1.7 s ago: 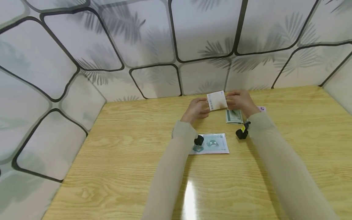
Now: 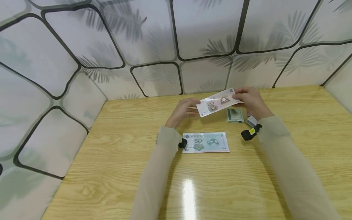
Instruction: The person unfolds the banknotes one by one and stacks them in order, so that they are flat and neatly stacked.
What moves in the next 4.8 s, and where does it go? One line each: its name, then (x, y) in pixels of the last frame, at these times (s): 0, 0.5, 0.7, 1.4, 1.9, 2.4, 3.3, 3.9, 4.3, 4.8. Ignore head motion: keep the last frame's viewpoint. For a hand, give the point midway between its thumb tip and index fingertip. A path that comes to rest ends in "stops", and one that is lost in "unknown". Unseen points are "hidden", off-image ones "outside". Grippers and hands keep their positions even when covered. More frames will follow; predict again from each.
pink 20 banknote: (218, 102) (215, 103) (214, 105) (212, 109) (211, 112) (211, 116) (211, 125) (209, 131) (208, 133) (207, 135)
left hand: (199, 103) (197, 103) (195, 101) (192, 108) (190, 111) (190, 114) (188, 123) (187, 125) (186, 128) (187, 131)
right hand: (231, 94) (231, 100) (231, 103) (231, 107) (231, 110) (232, 114) (232, 123) (226, 125) (224, 127) (225, 128)

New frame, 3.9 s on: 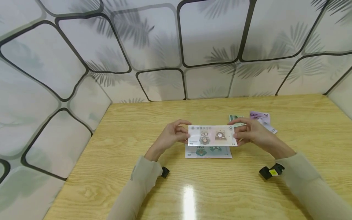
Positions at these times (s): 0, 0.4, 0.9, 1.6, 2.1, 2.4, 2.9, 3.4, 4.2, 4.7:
pink 20 banknote: (212, 136) (211, 138) (210, 139) (210, 140) (206, 141) stops
left hand: (190, 130) (189, 132) (190, 135) (189, 137) (188, 139) (189, 139) (187, 138) (193, 131) (215, 126) (227, 127)
right hand: (229, 130) (227, 132) (228, 134) (226, 137) (226, 139) (226, 139) (228, 137) (252, 121) (277, 120) (279, 121)

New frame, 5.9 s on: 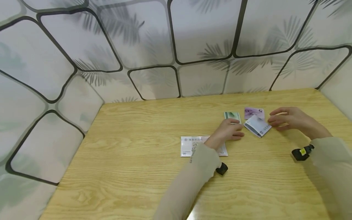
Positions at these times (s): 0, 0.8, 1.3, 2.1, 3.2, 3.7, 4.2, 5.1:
blue 10 banknote: (257, 126) (256, 125) (256, 129) (262, 130) (237, 120) (237, 121) (232, 121) (223, 125)
left hand: (242, 124) (246, 124) (249, 127) (244, 119) (219, 116) (216, 119) (208, 119) (200, 122)
right hand: (270, 117) (264, 120) (262, 121) (261, 122) (259, 121) (256, 121) (250, 121) (242, 123)

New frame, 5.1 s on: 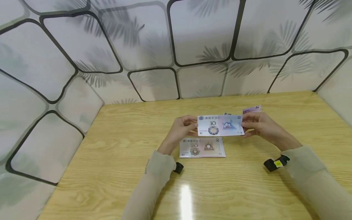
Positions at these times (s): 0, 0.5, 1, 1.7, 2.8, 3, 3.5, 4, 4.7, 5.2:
blue 10 banknote: (221, 125) (216, 128) (212, 131) (207, 135) (205, 142) (203, 142) (202, 143) (205, 145) stops
left hand: (199, 123) (194, 127) (190, 129) (186, 132) (186, 137) (185, 137) (183, 137) (181, 136) (198, 119) (210, 116)
right hand: (240, 124) (235, 127) (232, 129) (225, 132) (222, 136) (221, 135) (220, 136) (223, 133) (260, 115) (268, 114)

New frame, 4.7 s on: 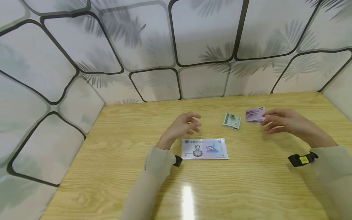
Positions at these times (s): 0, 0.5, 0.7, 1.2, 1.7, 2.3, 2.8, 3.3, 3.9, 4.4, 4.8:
purple 5 banknote: (255, 115) (255, 115) (255, 115) (255, 115) (255, 115) (255, 115) (256, 115) (254, 114) (254, 117) (248, 110) (239, 110)
left hand: (200, 121) (212, 117) (216, 116) (227, 114) (237, 112) (245, 109) (248, 113) (249, 115) (245, 110) (236, 105) (227, 101)
right hand: (264, 117) (272, 115) (272, 115) (272, 115) (270, 114) (268, 113) (266, 114) (260, 111) (254, 108) (263, 110) (255, 118)

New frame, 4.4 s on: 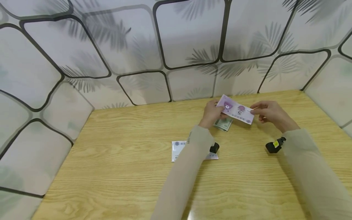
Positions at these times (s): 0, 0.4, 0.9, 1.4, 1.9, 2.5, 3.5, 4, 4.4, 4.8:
purple 5 banknote: (235, 109) (227, 110) (225, 116) (224, 117) (223, 107) (213, 113) (205, 118) (203, 120) (201, 123) (199, 128)
left hand: (223, 106) (215, 101) (216, 104) (220, 114) (207, 114) (195, 117) (186, 116) (184, 117) (182, 120) (180, 124)
right hand: (249, 109) (242, 118) (232, 119) (230, 112) (231, 105) (229, 109) (222, 116) (220, 118) (219, 121) (217, 125)

